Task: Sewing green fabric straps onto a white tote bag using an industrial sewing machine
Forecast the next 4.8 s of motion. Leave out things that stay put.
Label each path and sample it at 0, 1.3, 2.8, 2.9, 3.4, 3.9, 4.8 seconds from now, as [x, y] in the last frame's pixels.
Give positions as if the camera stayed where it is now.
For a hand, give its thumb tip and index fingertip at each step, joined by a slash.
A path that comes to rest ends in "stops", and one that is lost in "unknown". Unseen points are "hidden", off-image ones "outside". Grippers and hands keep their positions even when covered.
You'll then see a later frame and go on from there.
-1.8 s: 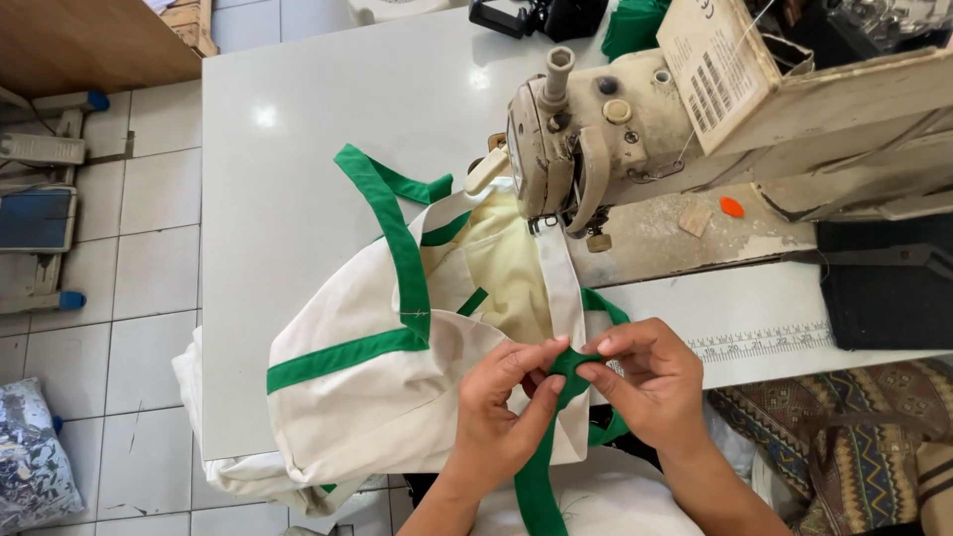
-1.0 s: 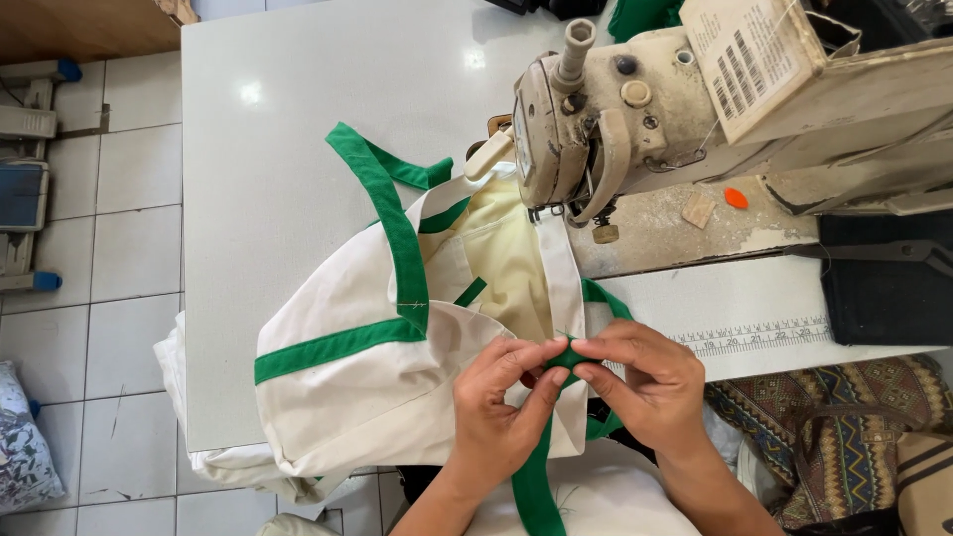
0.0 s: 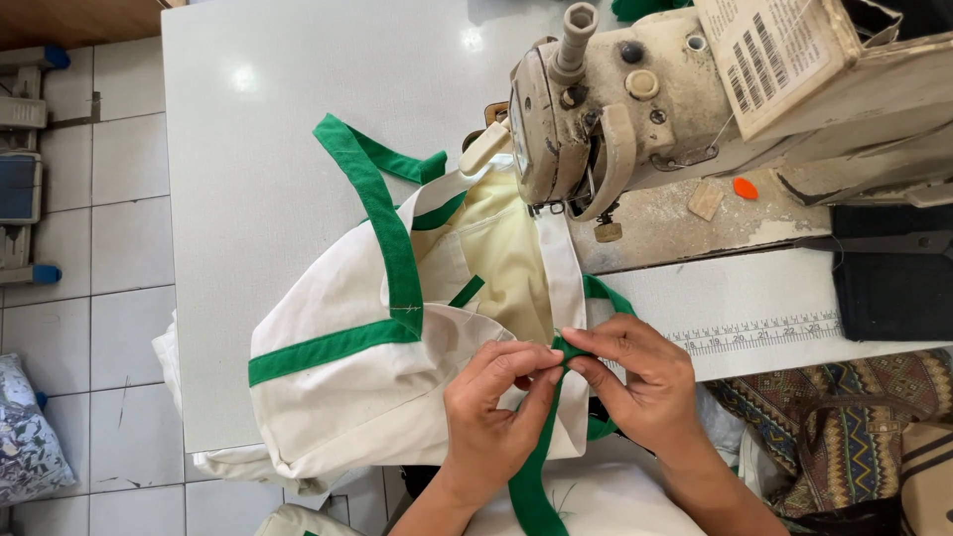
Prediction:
green fabric strap: [527, 462] [530, 453] [543, 423] [542, 424] [553, 419] [545, 391] [561, 404]
left hand: [556, 368]/[557, 355] [548, 364]/[549, 357] [505, 315]/[498, 316] [496, 300]/[487, 302] [430, 215]/[434, 167] [424, 211]/[437, 188] [534, 291]/[543, 284]
right hand: [573, 360]/[569, 330] [574, 351]/[559, 341] [562, 311]/[560, 314] [558, 311]/[556, 314] [554, 305]/[554, 310] [493, 255]/[495, 255] [549, 285]/[547, 287]

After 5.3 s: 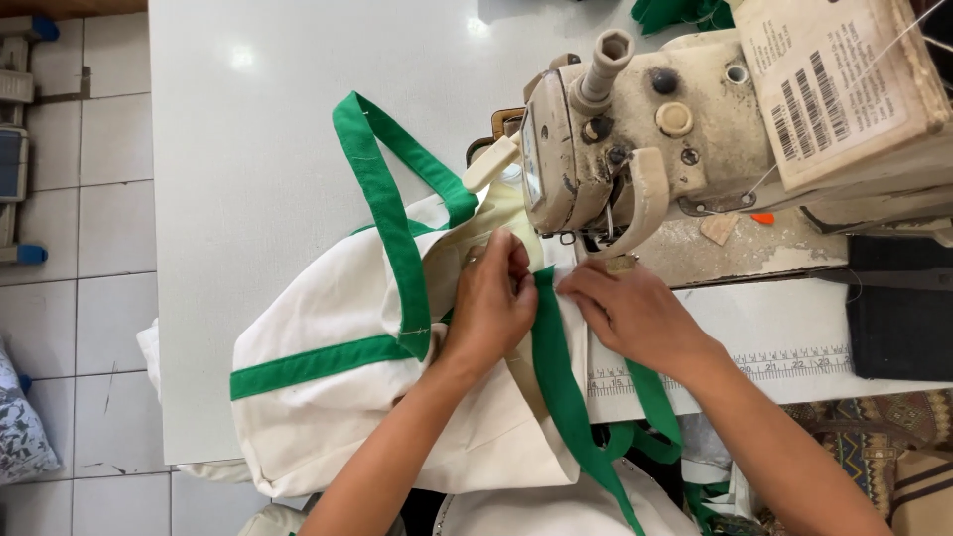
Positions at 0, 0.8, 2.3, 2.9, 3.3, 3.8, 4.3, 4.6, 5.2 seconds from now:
white tote bag with green trim: [410, 342] [407, 340] [392, 324] stops
green fabric strap: [566, 402] [579, 384] [550, 381] stops
left hand: [528, 276]/[524, 261] [535, 273]/[538, 262] [531, 292]/[549, 275] [535, 288]/[547, 263] [539, 283]/[552, 261] [541, 287]/[549, 266] [544, 298]/[552, 276] [544, 306]/[552, 284] [542, 309]/[550, 284]
right hand: [574, 292]/[564, 291] [595, 293]/[590, 302] [571, 288]/[550, 297] [594, 283]/[549, 281] [593, 279]/[539, 275] [587, 262]/[587, 261] [561, 291]/[567, 261] [563, 293]/[563, 269] [576, 307]/[553, 275]

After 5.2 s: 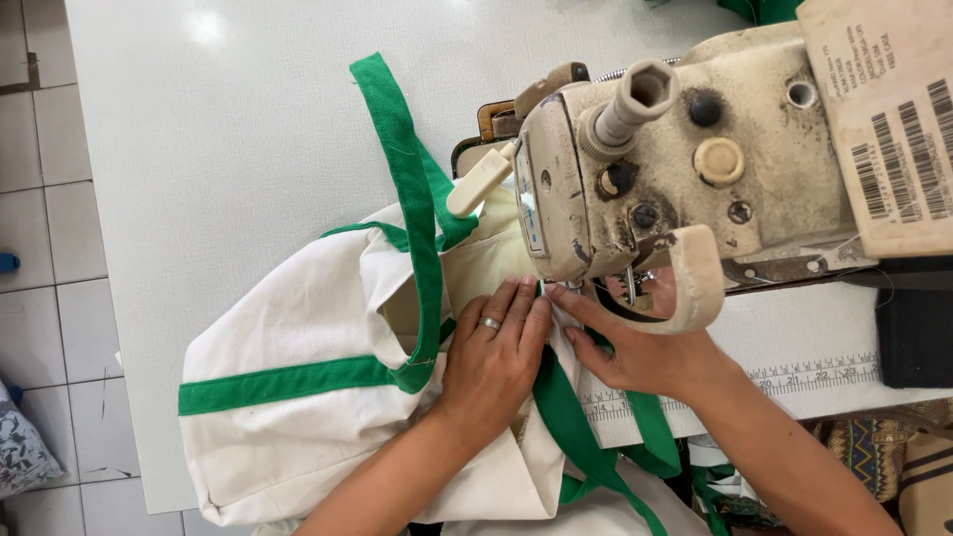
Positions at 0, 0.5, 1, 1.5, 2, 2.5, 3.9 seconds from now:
white tote bag with green trim: [380, 362] [383, 360] [380, 363] [382, 363] [383, 363] [380, 355] [383, 335]
green fabric strap: [561, 412] [563, 410] [560, 415] [561, 414] [561, 413] [556, 409] [564, 386]
left hand: [543, 330]/[550, 303] [544, 329]/[549, 304] [544, 326]/[549, 300] [537, 322]/[545, 297] [522, 320]/[538, 288] [527, 317]/[539, 289] [538, 301]/[541, 276]
right hand: [582, 334]/[555, 298] [579, 334]/[566, 300] [567, 330]/[585, 293] [561, 315]/[584, 284] [574, 309]/[590, 269] [560, 329]/[579, 311] [568, 277]/[585, 258]

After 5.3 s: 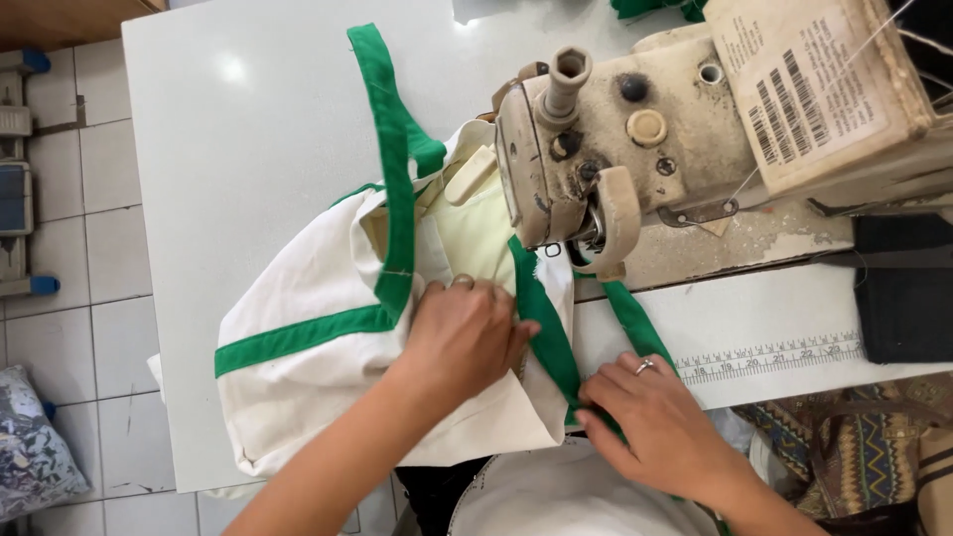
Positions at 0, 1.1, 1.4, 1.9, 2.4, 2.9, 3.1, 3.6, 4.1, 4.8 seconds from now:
white tote bag with green trim: [405, 313] [406, 340] [404, 341] [402, 334] [402, 335] [398, 333] [398, 334] [419, 361] [414, 363] [411, 366]
green fabric strap: [551, 339] [589, 331] [588, 360] [509, 389] [521, 368] [518, 370] [516, 368] [540, 389] stops
left hand: [533, 321]/[491, 315] [492, 341]/[497, 346] [506, 330]/[541, 308] [528, 338]/[528, 336] [520, 342]/[529, 331] [513, 351]/[526, 329] [512, 360]/[532, 329] [559, 501]/[529, 504] [546, 482]/[528, 457] [539, 480]/[528, 445]
right hand: [575, 412]/[584, 402] [579, 407]/[605, 329] [617, 416]/[611, 386] [570, 351]/[562, 352] [570, 338]/[556, 350] [543, 383]/[543, 382] [543, 392]/[554, 394] [567, 387]/[566, 390] [569, 390]/[550, 397] [563, 407]/[567, 415]

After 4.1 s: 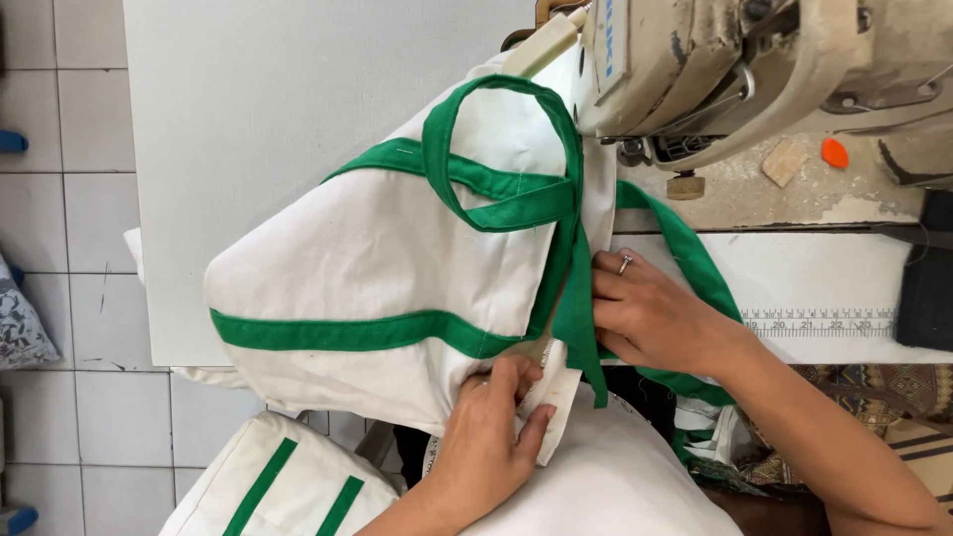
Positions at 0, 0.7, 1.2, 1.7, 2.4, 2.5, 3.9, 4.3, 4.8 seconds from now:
white tote bag with green trim: [424, 268] [422, 270] [423, 271] [428, 266] [435, 263] [434, 266] [443, 258] [433, 257] [423, 256]
green fabric strap: [576, 305] [576, 305] [576, 305] [576, 327] [562, 291] [580, 293] [598, 303] [599, 300] [548, 304]
left hand: [547, 408]/[532, 381] [544, 404]/[537, 368] [541, 410]/[531, 421] [574, 282]/[611, 272] [570, 245]/[587, 234] [575, 250]/[597, 231] [430, 189]/[424, 151] [583, 239]/[587, 227] [559, 257]/[549, 256]
right hand: [587, 321]/[567, 325] [579, 336]/[581, 345] [580, 363]/[587, 386] [596, 383]/[574, 391] [565, 373]/[571, 377] [564, 377]/[572, 380] [563, 360]/[606, 377] [568, 366]/[613, 361] [599, 377]/[592, 384]

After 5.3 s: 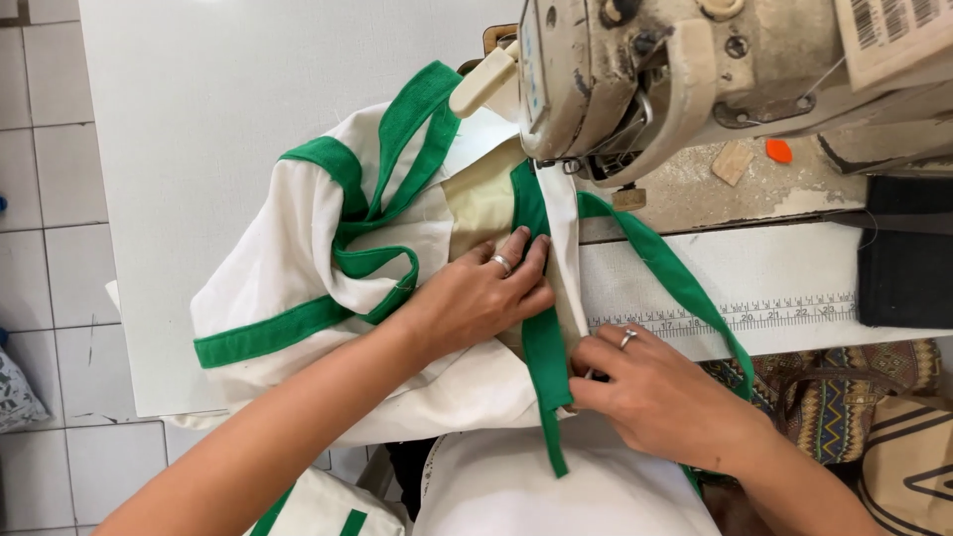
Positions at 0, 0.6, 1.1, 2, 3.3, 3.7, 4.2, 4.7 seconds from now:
white tote bag with green trim: [395, 287] [392, 290] [388, 285] [399, 292] [399, 294] [391, 276] [391, 264] [392, 246]
green fabric strap: [541, 320] [540, 317] [530, 309] [544, 311] [546, 299] [538, 282] [539, 268] [539, 248]
left hand: [528, 286]/[538, 277] [533, 313]/[542, 296] [527, 314]/[548, 295] [549, 321]/[559, 301] [537, 318]/[558, 296] [536, 300]/[554, 277] [533, 293]/[554, 264] [523, 265]/[548, 238]
right hand: [591, 392]/[582, 396] [566, 391]/[570, 406] [541, 393]/[551, 393] [553, 260]/[527, 201] [560, 265]/[534, 200] [558, 237]/[535, 186] [541, 212]/[583, 183] [534, 192]/[574, 176]

